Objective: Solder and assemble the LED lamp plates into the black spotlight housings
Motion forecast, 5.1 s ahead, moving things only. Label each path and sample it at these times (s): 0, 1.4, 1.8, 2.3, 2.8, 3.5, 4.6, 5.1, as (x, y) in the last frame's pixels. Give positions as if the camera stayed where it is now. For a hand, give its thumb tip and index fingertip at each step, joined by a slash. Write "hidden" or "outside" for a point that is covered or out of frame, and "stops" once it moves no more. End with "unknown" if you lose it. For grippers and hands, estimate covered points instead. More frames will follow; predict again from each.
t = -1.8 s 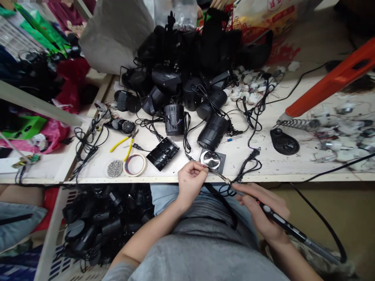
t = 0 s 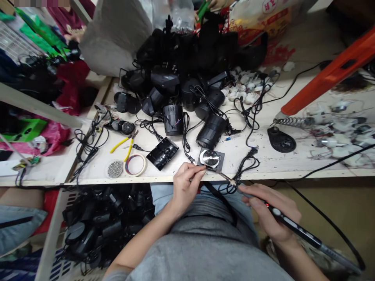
soldering iron: (281, 217) (274, 219) (269, 214) (266, 213) (280, 213) (233, 166) (229, 173) (229, 172)
left hand: (204, 170)/(205, 167) (205, 168)/(204, 171) (205, 168)/(204, 171) (205, 169)/(205, 171) (205, 168)/(204, 171) (208, 165)/(201, 165) (201, 167)/(196, 165) (201, 166)/(196, 164)
right hand: (250, 194)/(240, 190) (242, 195)/(232, 189) (237, 193)/(228, 186) (235, 191)/(227, 186) (255, 190)/(254, 179) (217, 162)/(222, 153) (214, 165)/(218, 157) (214, 163)/(217, 156)

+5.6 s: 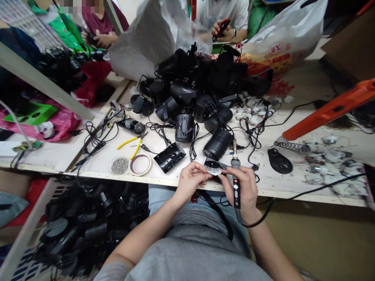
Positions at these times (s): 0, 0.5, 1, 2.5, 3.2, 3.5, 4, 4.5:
soldering iron: (236, 184) (236, 184) (236, 185) (285, 217) (280, 217) (279, 218) (281, 219) (283, 221)
left hand: (211, 175)/(205, 173) (217, 178)/(208, 177) (215, 178)/(204, 176) stops
right hand: (223, 174)/(227, 167) (225, 176)/(227, 167) (224, 176)/(227, 169) (278, 216)/(259, 203) (254, 200)/(243, 197) (253, 200)/(242, 198) (254, 201)/(244, 199) (257, 205)/(246, 201)

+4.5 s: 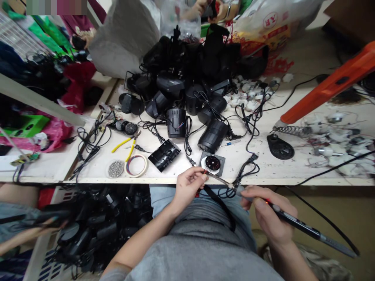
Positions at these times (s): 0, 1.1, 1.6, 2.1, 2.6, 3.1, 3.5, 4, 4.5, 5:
soldering iron: (281, 213) hidden hidden (324, 214) (232, 205) (238, 200) (239, 200) (238, 198) (237, 197) (236, 196)
small green circuit board: hidden (196, 174) (198, 174) (199, 184) (205, 188) (210, 184) (211, 184) stops
left hand: (211, 176)/(205, 171) (175, 161)/(172, 159) (206, 182)/(195, 173) (200, 177)/(198, 180) (208, 185)/(210, 176) (215, 188)/(215, 175) (217, 188)/(215, 176) (217, 188)/(215, 177) (218, 190)/(216, 176) (216, 194)/(217, 177)

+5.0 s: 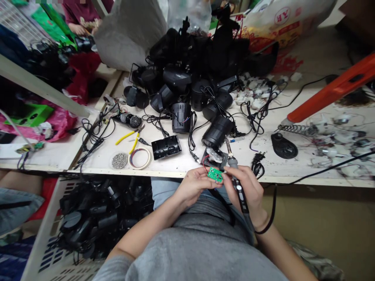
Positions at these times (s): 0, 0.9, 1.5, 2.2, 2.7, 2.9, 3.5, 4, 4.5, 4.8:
soldering iron: (239, 190) (239, 189) (238, 187) (232, 172) (233, 177) stops
small green circuit board: (215, 175) (215, 175) (215, 174) (211, 176) (207, 178) stops
left hand: (219, 188)/(219, 172) (220, 187)/(219, 172) (220, 186)/(218, 171) (217, 176)/(214, 173) (216, 175)/(203, 175) (213, 174)/(200, 162) (210, 174)/(207, 167) stops
right hand: (224, 174)/(223, 169) (226, 175)/(223, 169) (225, 174)/(223, 168) (220, 162)/(222, 153) (221, 166)/(221, 157) stops

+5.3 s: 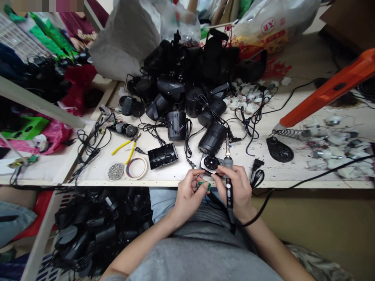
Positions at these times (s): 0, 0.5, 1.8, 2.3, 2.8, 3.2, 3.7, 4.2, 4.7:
soldering iron: (229, 186) (231, 183) (232, 183) (232, 181) (231, 184) (230, 188) (230, 189) (229, 191) (322, 199)
small green circuit board: (204, 185) (205, 183) (203, 179) (202, 177) (199, 180) (199, 185) stops
left hand: (211, 182)/(205, 174) (211, 180)/(204, 169) (207, 177)/(206, 166) (206, 174)/(205, 165) (204, 177)/(204, 167) (204, 182)/(208, 177) (203, 182)/(208, 180) stops
right hand: (216, 174)/(217, 166) (219, 169)/(219, 163) (221, 168)/(221, 162) (221, 167)/(221, 162) (220, 169)/(219, 164) (218, 174)/(218, 169) (218, 176)/(218, 170) (218, 177)/(218, 172) (297, 178)/(296, 163)

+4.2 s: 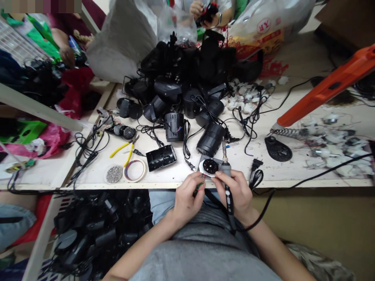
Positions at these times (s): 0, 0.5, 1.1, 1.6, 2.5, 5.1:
soldering iron: (228, 192) (321, 201) (345, 144) (337, 154) stops
round LED lamp plate with black lens: (209, 167) (209, 166) (207, 164) (207, 167) (212, 170) outside
small green circuit board: (197, 188) (199, 187) (197, 187) (200, 195) (274, 206) hidden
bundled black power cord with plug: (255, 175) (255, 175) (255, 175) (255, 188) hidden hidden
left hand: (201, 185)/(207, 182) (201, 184)/(205, 181) (200, 185)/(196, 172) (197, 185)/(198, 170) (206, 169)/(209, 145) unknown
right hand: (217, 178)/(216, 173) (295, 178)/(294, 163) (314, 131)/(316, 131) (263, 174)/(245, 170) unknown

